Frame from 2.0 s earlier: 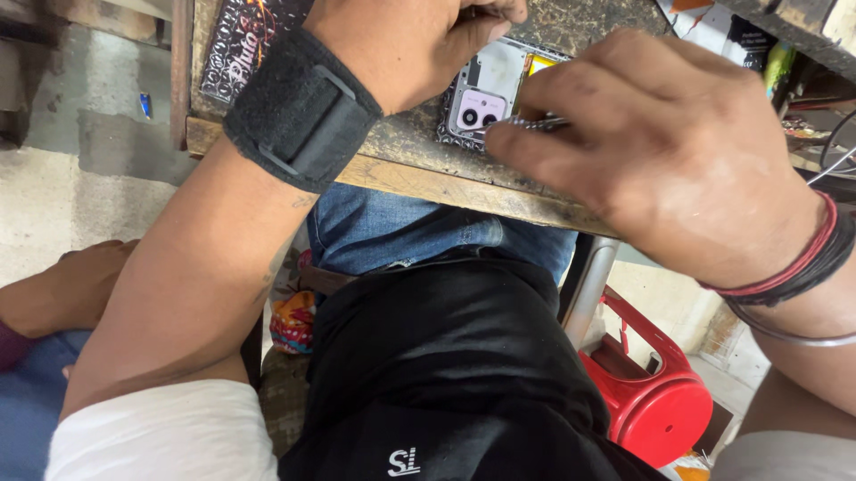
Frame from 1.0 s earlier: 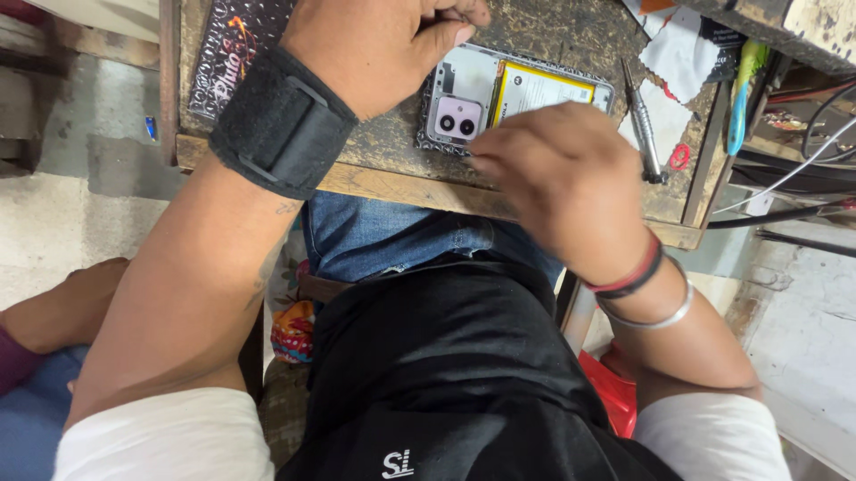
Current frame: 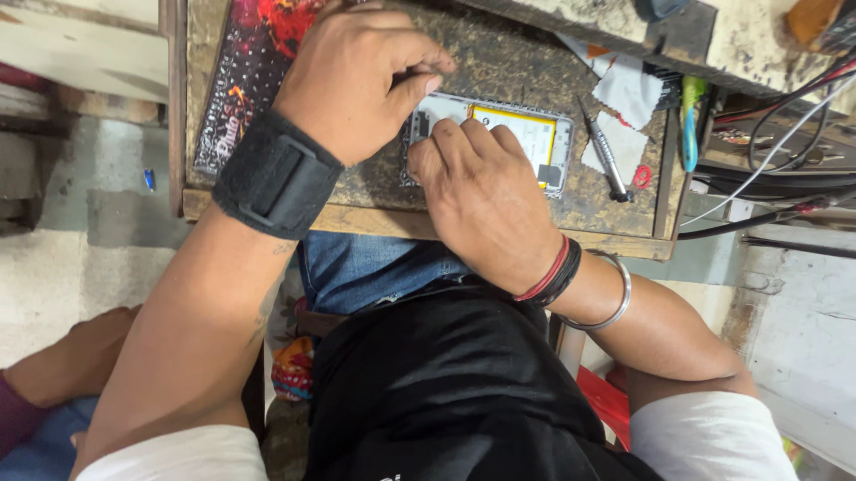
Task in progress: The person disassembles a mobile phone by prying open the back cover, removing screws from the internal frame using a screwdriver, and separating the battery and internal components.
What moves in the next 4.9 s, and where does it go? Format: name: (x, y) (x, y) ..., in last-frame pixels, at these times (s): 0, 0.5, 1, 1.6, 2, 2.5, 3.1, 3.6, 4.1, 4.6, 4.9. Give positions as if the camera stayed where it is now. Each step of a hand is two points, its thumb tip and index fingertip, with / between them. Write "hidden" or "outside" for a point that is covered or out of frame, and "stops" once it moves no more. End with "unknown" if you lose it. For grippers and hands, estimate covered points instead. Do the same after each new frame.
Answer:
lilac smartphone with exposed battery: (491, 142) (491, 142) (491, 142) (491, 145) (497, 148) (519, 135) (561, 143) (584, 123) (555, 37) (541, 12) (544, 22)
left hand: (432, 78)/(440, 65) (430, 80)/(441, 64) (439, 87)/(446, 69) (436, 112)/(443, 85) (447, 129)/(442, 99) (470, 120)/(444, 99) (568, 97)/(537, 112) (616, 148)/(610, 46) (595, 116)/outside (593, 88)/outside (597, 96)/outside
right hand: (425, 176)/(432, 162) outside unknown

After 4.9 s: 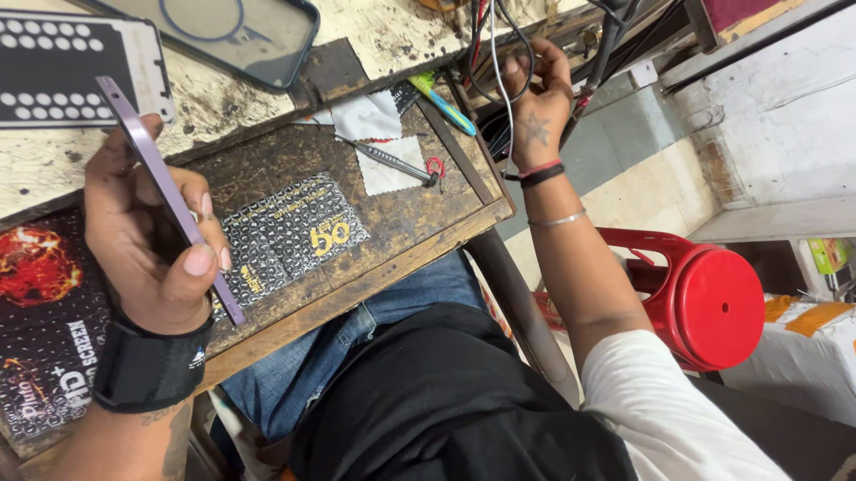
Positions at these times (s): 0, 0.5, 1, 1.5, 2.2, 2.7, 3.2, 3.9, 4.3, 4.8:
lilac smartphone with exposed battery: (169, 200) (177, 193) (129, 180) (130, 193) (135, 186) (95, 184) (127, 189) (135, 174) (134, 148) (137, 163)
SIM ejector pin on a yellowish cord: hidden (547, 111) (319, 208) (283, 220) (289, 219) (563, 76) hidden hidden hidden hidden
left hand: (210, 245)/(144, 131) (211, 229)/(137, 129) (174, 200)/(48, 125) (189, 188)/(45, 136) (211, 180)/(12, 160) (172, 179)/outside (223, 182)/outside (235, 185)/(22, 163) (237, 180)/(35, 147) (240, 166)/(25, 146)
right hand: (511, 65)/(528, 47) (532, 150)/(539, 140) (299, 232)/(312, 224) (261, 232)/(280, 215) (266, 226)/(280, 219) (560, 109)/(529, 97) (234, 228)/(215, 204) (262, 226)/(231, 178) (267, 225)/(257, 199) (260, 224)/(257, 202)

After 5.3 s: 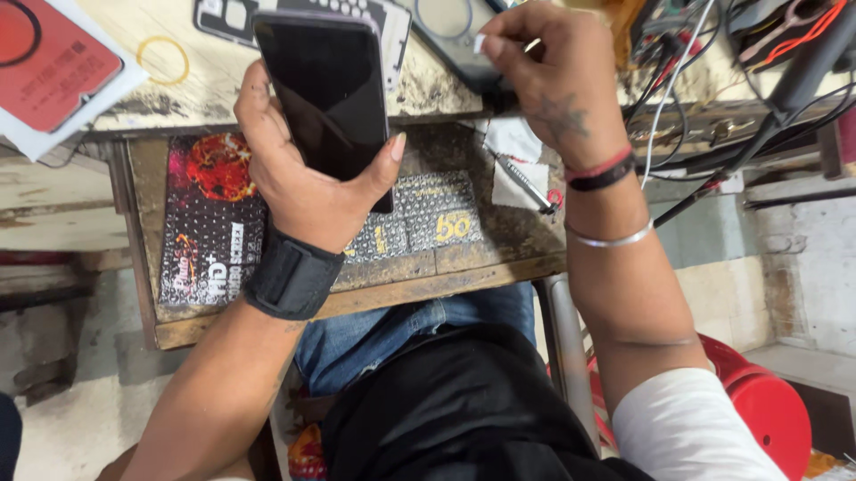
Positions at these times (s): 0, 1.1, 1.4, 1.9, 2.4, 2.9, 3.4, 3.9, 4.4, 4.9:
lilac smartphone with exposed battery: (328, 107) (488, 352) (490, 387) (490, 410) (485, 417) (485, 417) (492, 407) (492, 431) (483, 434) (494, 436)
small SIM card tray: (480, 44) (480, 81) stops
left hand: (397, 143)/(255, 71) (506, 389)/(485, 287) (497, 395)/(494, 326) (496, 407)/(494, 339) (488, 415)/(479, 344) (494, 408)/(483, 352) (497, 419)/(490, 365) (482, 401)/(495, 365) (495, 419)/(499, 367) (500, 437)/(511, 373)
right hand: (496, 35)/(499, 29) (499, 465)/(478, 464) outside outside outside outside (498, 451)/(477, 459) outside/(497, 473) (544, 436)/(532, 422) (550, 409)/(561, 397)

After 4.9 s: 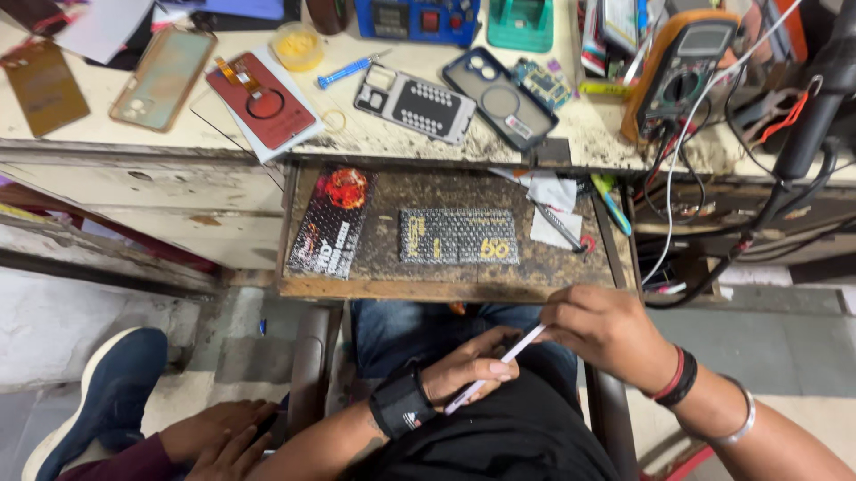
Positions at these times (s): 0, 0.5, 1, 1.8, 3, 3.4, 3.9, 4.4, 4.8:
lilac smartphone with exposed battery: (498, 366) (498, 351) (491, 328) (494, 339) (493, 351) (495, 336) (507, 328) (492, 273) (464, 228)
left hand: (503, 367)/(526, 342) (498, 348)/(538, 328) (489, 321)/(533, 310) (469, 343)/(518, 338) (490, 335)/(530, 340) (482, 324)/(529, 321) (487, 320)/(533, 315) (489, 267)/(504, 267) (473, 219)/(476, 205)
right hand: (544, 338)/(550, 320) (539, 322)/(558, 298) (525, 302)/(549, 284) (526, 318)/(539, 306) (534, 319)/(546, 312) (533, 313)/(544, 303) (540, 303)/(553, 295) (558, 247)/(571, 236) (564, 230)/(571, 222)

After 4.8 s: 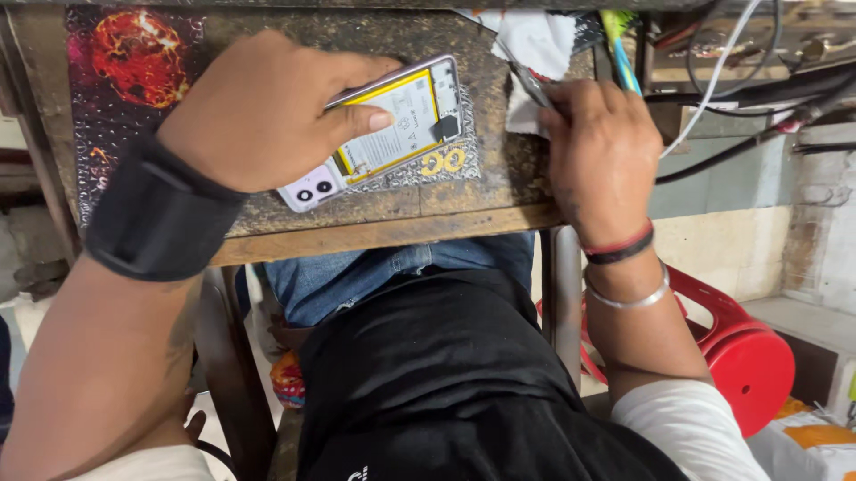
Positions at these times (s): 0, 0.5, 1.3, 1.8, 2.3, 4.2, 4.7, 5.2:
lilac smartphone with exposed battery: (370, 134) (360, 115) (364, 116) (364, 121) (368, 125) (375, 128) stops
silver precision screwdriver: (534, 87) (546, 140) (499, 137) (473, 135) (473, 147) (478, 147) (498, 147) (484, 150)
left hand: (384, 118)/(388, 74) (372, 109)/(366, 60) (375, 114)/(363, 63) (374, 121)/(365, 67) (381, 121)/(371, 69) (395, 108)/(392, 72) stops
right hand: (548, 115)/(563, 103) (564, 156)/(552, 129) (523, 152)/(508, 126) (516, 165)/(479, 129) (521, 188)/(472, 141) (514, 159)/(486, 146) (515, 171)/(489, 146) (520, 160)/(488, 148)

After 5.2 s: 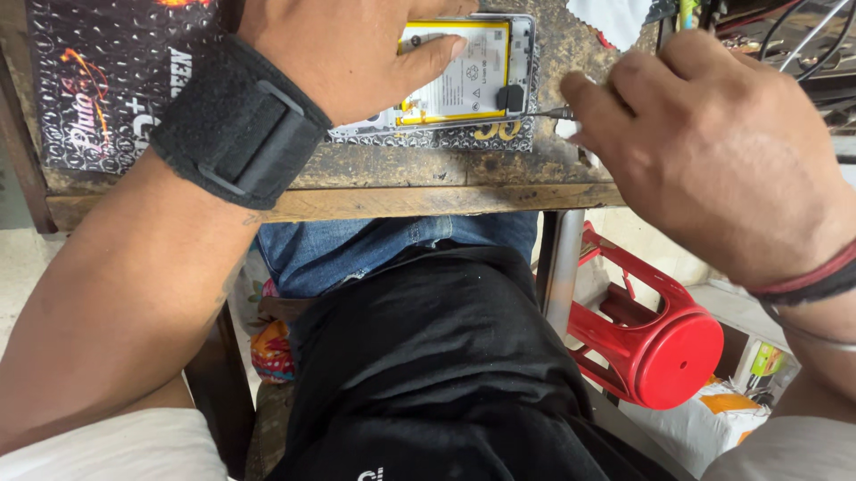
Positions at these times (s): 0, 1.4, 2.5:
silver precision screwdriver: (578, 114) (566, 127) (556, 114)
right hand: (614, 131)/(575, 113) (587, 163)/(552, 129) (597, 129)/(588, 118)

